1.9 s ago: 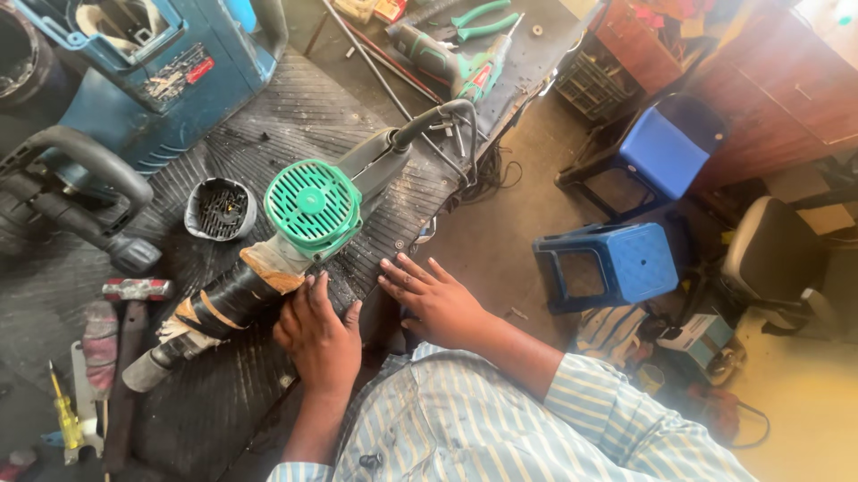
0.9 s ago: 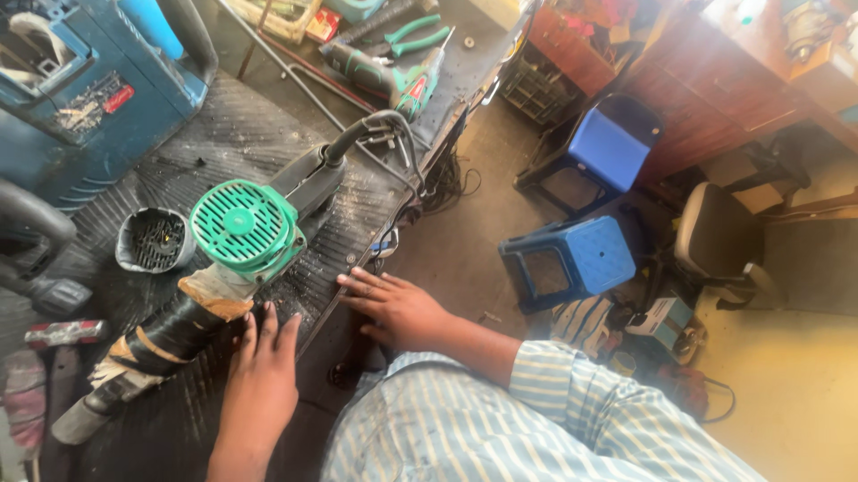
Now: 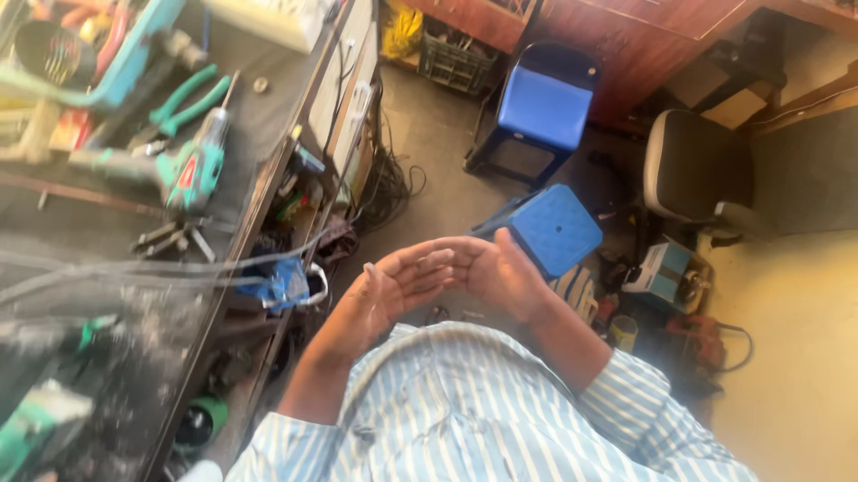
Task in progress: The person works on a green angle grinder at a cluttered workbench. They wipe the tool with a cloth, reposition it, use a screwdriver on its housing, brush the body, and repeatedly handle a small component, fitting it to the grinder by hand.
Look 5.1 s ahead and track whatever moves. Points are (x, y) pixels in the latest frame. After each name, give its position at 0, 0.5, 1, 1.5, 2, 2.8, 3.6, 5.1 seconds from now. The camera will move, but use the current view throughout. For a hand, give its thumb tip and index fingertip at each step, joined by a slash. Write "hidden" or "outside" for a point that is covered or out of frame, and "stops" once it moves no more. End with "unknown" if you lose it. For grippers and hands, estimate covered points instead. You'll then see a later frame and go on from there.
green power tool with taped barrel: (34, 422) (34, 422) (34, 422) (34, 422) (34, 422) (34, 422) (34, 422) (144, 415)
dark blue and pink cloth: hidden hidden outside outside outside (366, 344) outside outside
left hand: (365, 265)/(433, 248) (416, 100)/(483, 116) outside outside outside (378, 329)/(378, 341) (133, 422)/(104, 421) outside
right hand: (502, 225)/(435, 246) (578, 106)/(507, 111) (574, 10)/(546, 18) outside outside (422, 263)/(412, 266) (37, 443)/(35, 446) outside/(7, 478)

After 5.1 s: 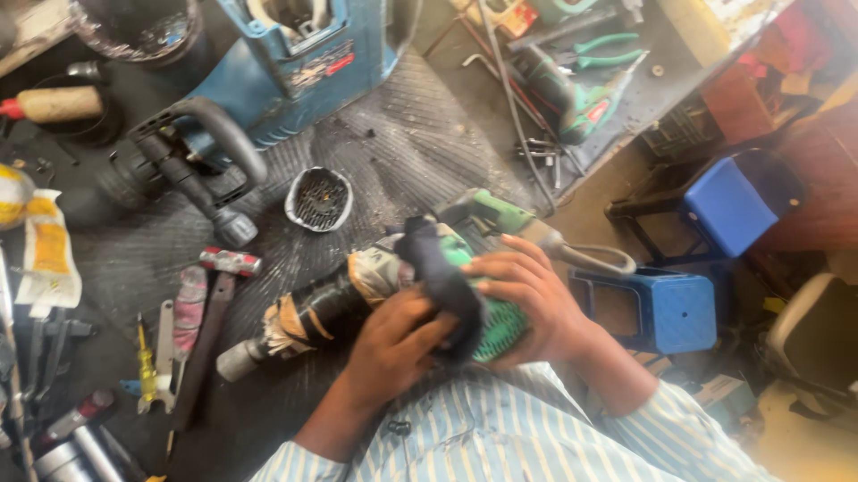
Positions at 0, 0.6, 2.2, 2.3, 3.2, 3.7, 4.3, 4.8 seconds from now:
green power tool with taped barrel: (399, 274) (362, 257) (388, 259) (394, 247) (405, 278) stops
dark blue and pink cloth: (440, 284) (368, 240) (384, 235) (382, 219) (424, 274) (442, 288) (428, 293) (429, 288)
blue electric air blower: outside outside hidden (811, 141) (822, 325) (839, 352) (825, 337) (829, 332)
left hand: (441, 349)/(450, 319) (458, 276)/(351, 232) (491, 273)/(383, 249) (489, 268)/(386, 242) (506, 323)/(489, 292) (517, 357)/(512, 322) (522, 331)/(486, 323) (523, 324)/(496, 320)
right hand: (480, 360)/(481, 282) (607, 191)/(616, 183) unknown

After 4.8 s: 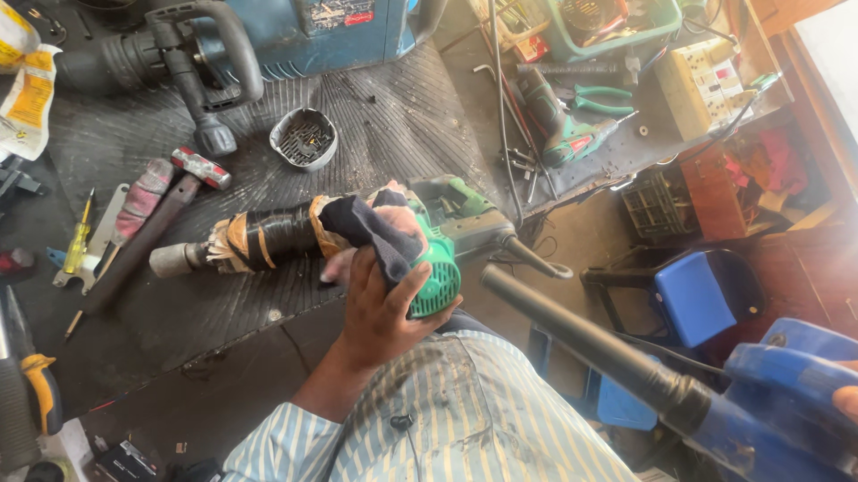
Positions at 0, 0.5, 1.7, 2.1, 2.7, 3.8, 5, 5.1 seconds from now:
green power tool with taped barrel: (365, 230) (370, 227) (379, 219) (362, 193) (339, 198) (339, 198) (373, 212) (371, 210)
dark blue and pink cloth: (375, 234) (378, 236) (349, 256) (356, 164) (415, 306) (292, 312) (100, 252) (100, 252)
left hand: (457, 301)/(426, 270) (450, 311)/(420, 271) (452, 245)/(373, 236) (405, 199)/(381, 171) (368, 389)/(427, 273) (255, 321)/(265, 292) (434, 287)/(390, 217) (434, 287)/(385, 217)

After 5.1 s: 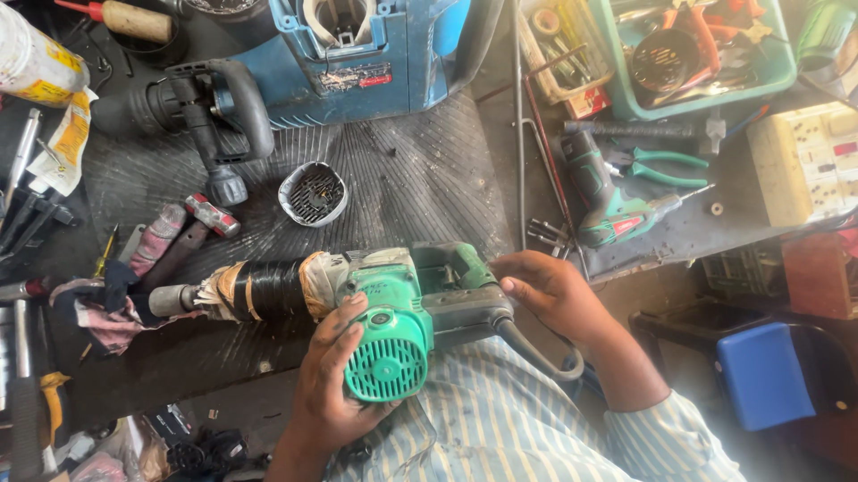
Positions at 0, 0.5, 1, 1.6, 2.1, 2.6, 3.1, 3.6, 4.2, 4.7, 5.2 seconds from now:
green power tool with taped barrel: (366, 288) (347, 278) stops
dark blue and pink cloth: (107, 308) (107, 308) (107, 308) (125, 291) (321, 366) (198, 395) (122, 413) (138, 453) (75, 395) (158, 456) (119, 471)
yellow screwdriver: (106, 253) (106, 253) (106, 253) (196, 274) (298, 298) (278, 340) (224, 380) (242, 396) (246, 411) (271, 420) (246, 431)
left hand: (412, 392)/(357, 329) (417, 331)/(347, 246) (87, 306)/(80, 285) (80, 258)/(72, 238) (305, 372)/(290, 303) (202, 420)/(174, 413) (135, 373)/(146, 333) (175, 397)/(190, 400) (72, 368)/(70, 359) (216, 441)/(219, 418) (195, 448)/(194, 430)
right hand: (510, 282)/(501, 270) (628, 256)/(626, 239) (501, 290)/(510, 270) (493, 291)/(514, 247) (372, 364)/(361, 351) (278, 342)/(261, 340) (232, 385)/(232, 419) (226, 407)/(254, 396) (242, 437)/(251, 412) (249, 442)/(268, 435) (238, 456)/(252, 436)

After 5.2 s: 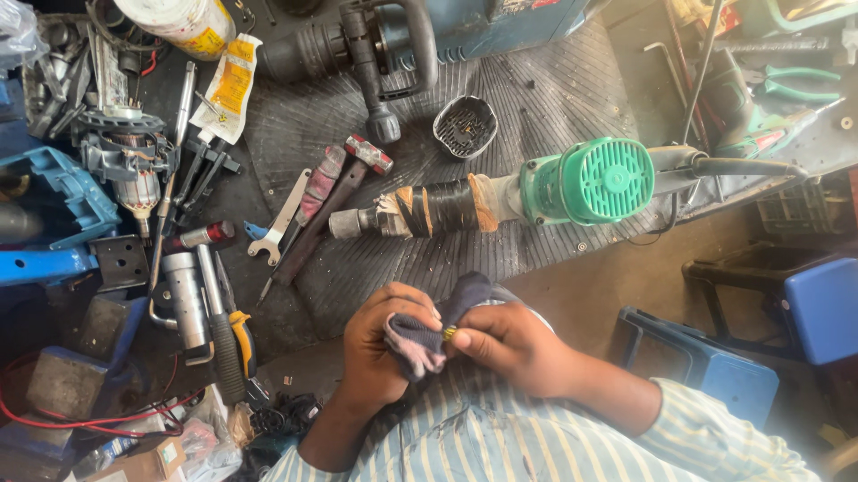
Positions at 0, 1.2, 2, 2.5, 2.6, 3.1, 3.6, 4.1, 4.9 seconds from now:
green power tool with taped barrel: (526, 194) (526, 194) (526, 194) (526, 194) (526, 194) (526, 194) (526, 194) (529, 187) (548, 182)
dark blue and pink cloth: (422, 337) (424, 319) (448, 322) (469, 298) (473, 317) (229, 205) (280, 196) stops
yellow screwdriver: (452, 333) (473, 313) (469, 323) (467, 249) (506, 269) (543, 285) (670, 216) (716, 153) hidden
left hand: (438, 336)/(433, 323) (421, 320)/(431, 301) (447, 331)/(441, 306) (459, 302)/(469, 277) (471, 306)/(477, 297) (284, 239)/(249, 209) (674, 224)/(665, 181) (707, 162)/(733, 130) (706, 210)/(729, 187)
right hand: (459, 351)/(461, 336) (480, 332)/(477, 306) (481, 326)/(479, 335) (486, 315)/(492, 259) (498, 302)/(495, 266) (570, 317)/(584, 308) (795, 232)/(768, 192) (665, 177)/(623, 176) (666, 189)/(640, 184)

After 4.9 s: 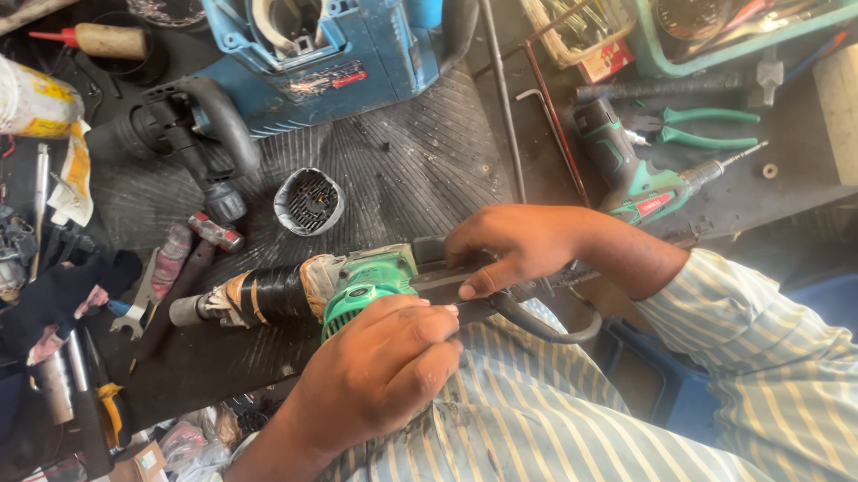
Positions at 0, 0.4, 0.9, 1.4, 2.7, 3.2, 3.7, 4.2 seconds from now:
green power tool with taped barrel: (355, 281) (358, 280) (358, 285) (367, 292) (372, 279) (378, 274) stops
yellow screwdriver: hidden hidden (352, 355) (364, 405) (322, 382) (354, 340) (362, 317) (271, 298)
left hand: (450, 359)/(446, 351) (454, 381)/(442, 380) (383, 352)/(321, 342) (383, 390)/(342, 405) (345, 376)/(338, 361) (377, 334)/(362, 320) (393, 319)/(370, 311) (282, 307)/(270, 285)
right hand: (468, 298)/(465, 278) (465, 299)/(469, 281) (487, 282)/(455, 273) (484, 341)/(471, 296) (462, 265)/(466, 226) (478, 321)/(469, 299) (477, 311)/(473, 300) (494, 316)/(479, 308)

